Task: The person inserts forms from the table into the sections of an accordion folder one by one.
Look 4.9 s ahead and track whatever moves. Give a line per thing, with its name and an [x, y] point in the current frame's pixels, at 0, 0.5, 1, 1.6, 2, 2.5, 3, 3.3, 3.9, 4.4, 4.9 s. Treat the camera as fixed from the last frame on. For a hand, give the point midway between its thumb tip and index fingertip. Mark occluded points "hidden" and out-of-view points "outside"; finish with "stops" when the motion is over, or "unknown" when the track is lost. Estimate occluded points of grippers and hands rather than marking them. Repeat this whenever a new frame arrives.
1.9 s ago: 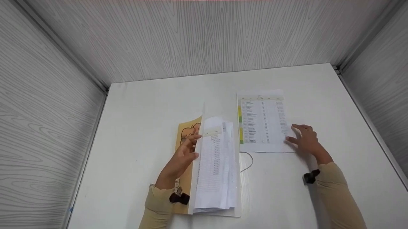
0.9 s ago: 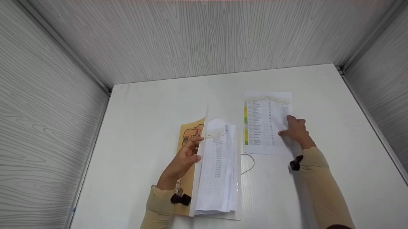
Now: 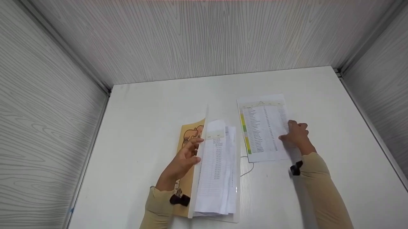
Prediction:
yellow capybara accordion folder: [206, 170] [206, 170] [207, 170] [205, 173] [205, 172] [205, 171] [205, 171] [205, 171] [205, 171] [214, 166] [228, 162]
printed form with yellow-green stripe: [265, 128] [267, 128] [269, 129] [269, 130] [271, 131] [270, 132] [275, 132] [279, 132] [282, 124] stops
left hand: [200, 147] [200, 148] [200, 147] [199, 149] [199, 149] [199, 149] [199, 148] [199, 148] [199, 147] [207, 142] [220, 137]
right hand: [282, 126] [282, 127] [283, 128] [285, 129] [286, 130] [287, 129] [289, 130] [293, 130] [298, 125] [296, 127] [295, 128]

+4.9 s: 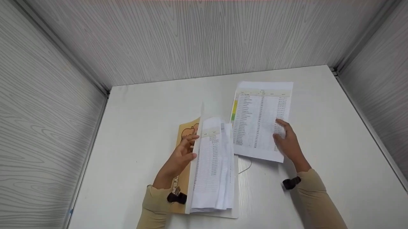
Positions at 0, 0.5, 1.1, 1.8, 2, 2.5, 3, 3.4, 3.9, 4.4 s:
printed form with yellow-green stripe: [260, 120] [254, 130] [250, 151] [248, 171] [247, 171] [244, 169] [243, 166] [241, 167] stops
right hand: [273, 123] [267, 132] [263, 149] [259, 168] [256, 166] [253, 163] [252, 163] [250, 153] [243, 150] [245, 150]

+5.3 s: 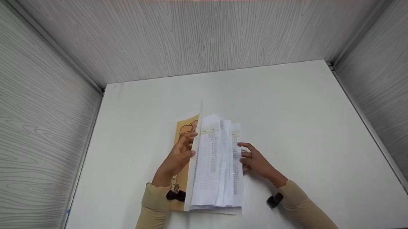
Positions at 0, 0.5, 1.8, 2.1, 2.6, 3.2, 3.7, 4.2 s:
left hand: [194, 140] [193, 140] [193, 140] [195, 140] [195, 141] [197, 141] [202, 142] [205, 142]
right hand: [236, 148] [232, 147] [229, 143] [232, 142] [231, 141] [233, 142] [233, 148] [233, 151]

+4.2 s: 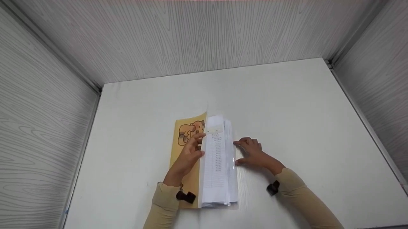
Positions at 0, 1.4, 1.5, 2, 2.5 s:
left hand: [203, 141] [228, 150] [228, 151] [222, 154] [224, 155]

